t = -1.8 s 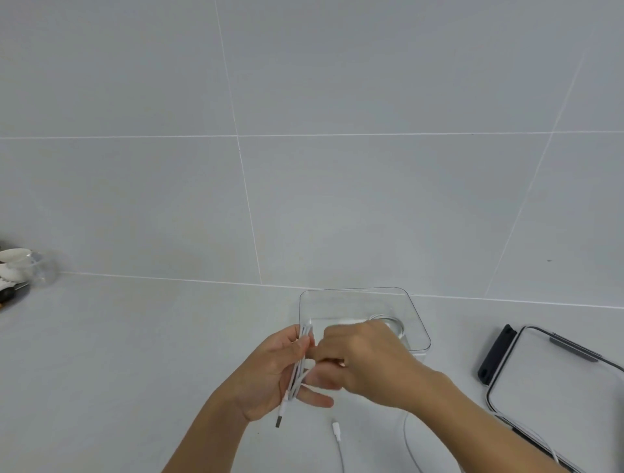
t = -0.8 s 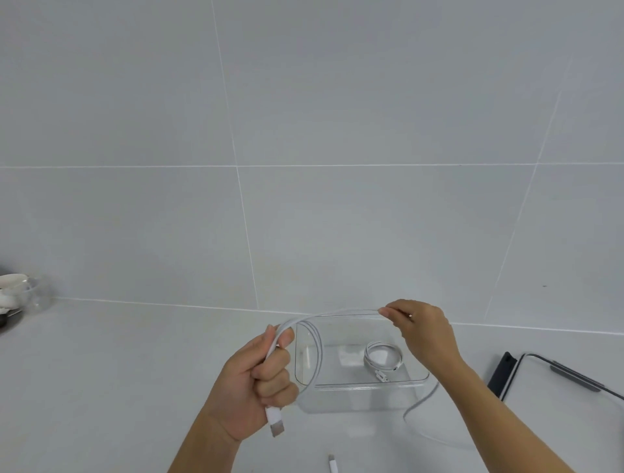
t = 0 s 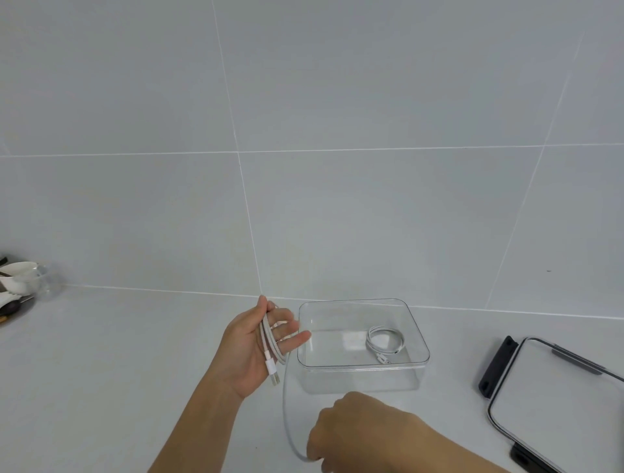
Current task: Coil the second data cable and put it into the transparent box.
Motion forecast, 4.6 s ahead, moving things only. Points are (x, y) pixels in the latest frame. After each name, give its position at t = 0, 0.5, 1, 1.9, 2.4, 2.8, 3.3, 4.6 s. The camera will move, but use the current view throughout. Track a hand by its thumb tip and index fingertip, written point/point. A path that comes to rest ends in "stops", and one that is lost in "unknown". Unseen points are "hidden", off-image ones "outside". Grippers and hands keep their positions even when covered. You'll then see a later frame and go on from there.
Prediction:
long white USB cable: (275, 343) (283, 373) (301, 360) (321, 348) (335, 348) (309, 322) (305, 277) (343, 304)
left hand: (273, 293)/(281, 310) (304, 327)/(314, 353) (318, 331)/(321, 354) (317, 329)/(317, 346) (321, 329)/(324, 348) (275, 295)/(295, 301) (272, 250)/(275, 260) (344, 280)/(346, 303)
right hand: (328, 449)/(319, 442) (307, 374)/(305, 368) (315, 329)/(330, 338) (332, 316)/(333, 322) (353, 296)/(362, 303) (381, 295)/(379, 301) (404, 340)/(395, 332) (354, 282)/(350, 272)

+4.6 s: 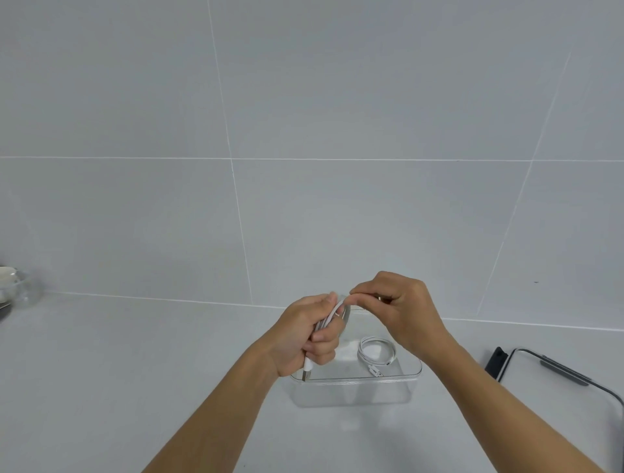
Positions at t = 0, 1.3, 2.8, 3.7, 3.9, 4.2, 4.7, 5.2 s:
long white USB cable: (336, 317) (330, 313) (316, 347) (324, 360) (325, 359) (343, 352) (340, 347) (314, 314)
left hand: (338, 292)/(340, 316) (314, 272)/(314, 295) (334, 314)/(328, 333) (340, 327)/(344, 352) (339, 327)/(345, 350) (331, 327)/(341, 351) (320, 323)/(323, 343) (280, 283)/(295, 295)
right hand: (348, 295)/(344, 285) (368, 323)/(399, 340) (323, 365)/(323, 371) (344, 332)/(338, 337) (344, 329)/(338, 332) (351, 338)/(352, 328) (370, 297)/(374, 306) (392, 286)/(391, 297)

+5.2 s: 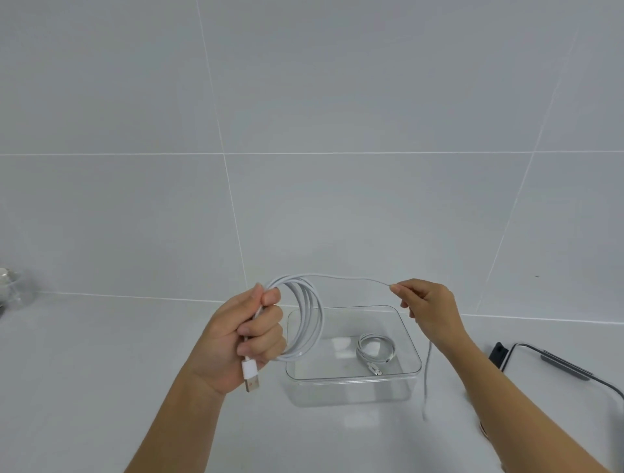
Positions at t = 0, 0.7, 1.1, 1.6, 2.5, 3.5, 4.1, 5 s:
long white USB cable: (310, 314) (266, 326) (290, 362) (317, 351) (335, 372) (334, 358) (332, 350) (322, 347)
left hand: (274, 283)/(289, 296) (267, 286)/(271, 305) (311, 326)/(310, 351) (304, 316)/(310, 350) (306, 336)/(285, 357) (298, 325)/(287, 351) (294, 320)/(289, 345) (285, 312)/(283, 337)
right hand: (391, 284)/(390, 294) (330, 413)/(305, 413) (301, 386)/(288, 396) (333, 308)/(339, 317) (342, 336)/(347, 343) (325, 386)/(317, 338) (318, 364)/(309, 310) (346, 323)/(331, 333)

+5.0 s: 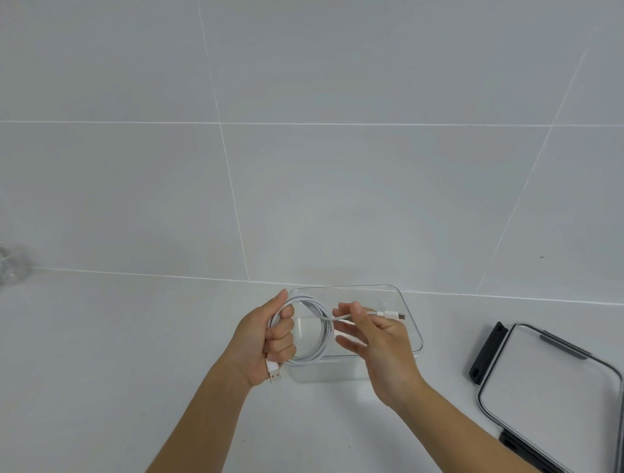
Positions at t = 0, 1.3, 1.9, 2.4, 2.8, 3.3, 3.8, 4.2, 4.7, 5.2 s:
long white USB cable: (325, 327) (336, 337) (342, 357) (341, 355) (341, 362) (335, 369) (341, 369) (342, 363) (337, 359) (331, 354)
left hand: (287, 291)/(285, 317) (310, 299)/(312, 323) (327, 311)/(339, 333) (328, 363)/(329, 364) (315, 352)/(313, 365) (307, 342)/(305, 365) (325, 363)/(322, 387) (348, 370)/(340, 381) (337, 368)/(310, 357) (323, 357)/(319, 349)
right hand: (350, 303)/(335, 313) (333, 325)/(324, 327) (339, 309)/(342, 324) (348, 317)/(353, 331) (347, 325)/(352, 338) (338, 334)/(343, 348) (338, 333)/(346, 346) (344, 329)/(348, 342) (339, 329)/(343, 343) (336, 327)/(344, 340)

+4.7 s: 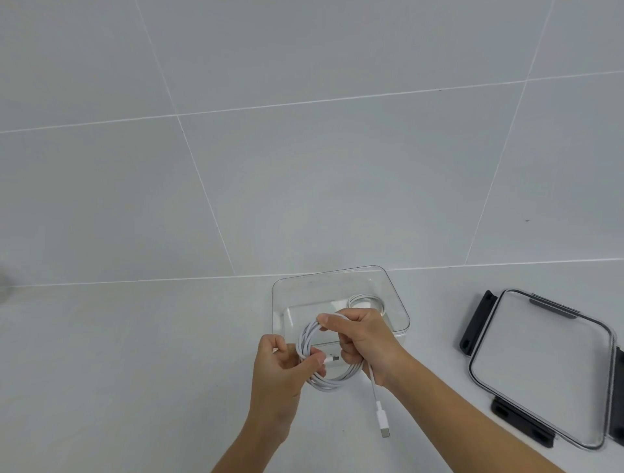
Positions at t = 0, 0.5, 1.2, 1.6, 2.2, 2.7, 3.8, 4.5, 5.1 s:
long white USB cable: (318, 349) (311, 345) (322, 347) (323, 328) (321, 307) (317, 290) (326, 315) (327, 314) (323, 309)
left hand: (319, 357)/(290, 350) (304, 348)/(298, 341) (325, 358)/(326, 352) (323, 338)/(317, 347) (308, 318)/(309, 329) (308, 293)/(303, 307) (321, 319)/(307, 326) (321, 318)/(309, 318) (324, 325)/(315, 323)
right hand: (317, 318)/(323, 332) (314, 317)/(324, 329) (324, 315)/(329, 327) (334, 306)/(328, 314) (343, 306)/(333, 300) (332, 292)/(328, 287) (344, 310)/(340, 310) (344, 308)/(348, 307) (324, 329)/(328, 320)

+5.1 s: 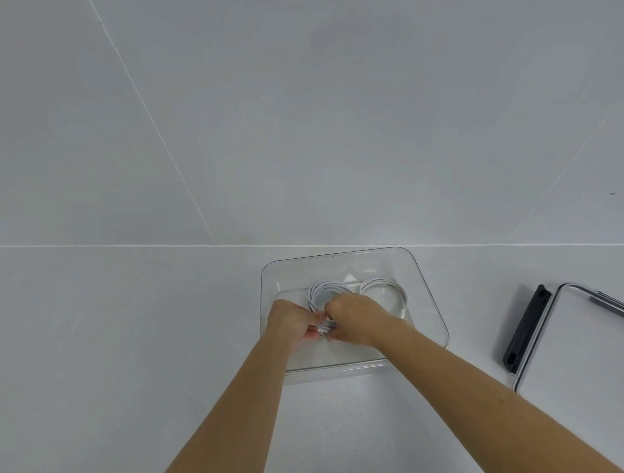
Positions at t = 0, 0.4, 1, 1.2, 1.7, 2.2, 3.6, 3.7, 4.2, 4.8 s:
long white USB cable: (327, 300) (328, 299) (329, 299) (330, 300) (327, 294) (342, 284) (351, 288) (351, 291) (347, 296) (339, 298)
left hand: (327, 322)/(316, 320) (331, 335)/(322, 331) (323, 303)/(330, 310) (316, 304)/(326, 312) (305, 292)/(316, 299) (318, 279)/(331, 293) (339, 297)/(313, 322) (336, 303)/(328, 326) (332, 301)/(334, 319) (325, 295)/(327, 314)
right hand: (327, 327)/(332, 313) (328, 320)/(335, 314) (330, 323)/(332, 320) (326, 328)/(334, 326) (344, 279)/(343, 275) (350, 277)/(341, 281) (359, 274)/(354, 279) (359, 275)/(356, 281) (352, 280)/(351, 285) (347, 280)/(350, 289)

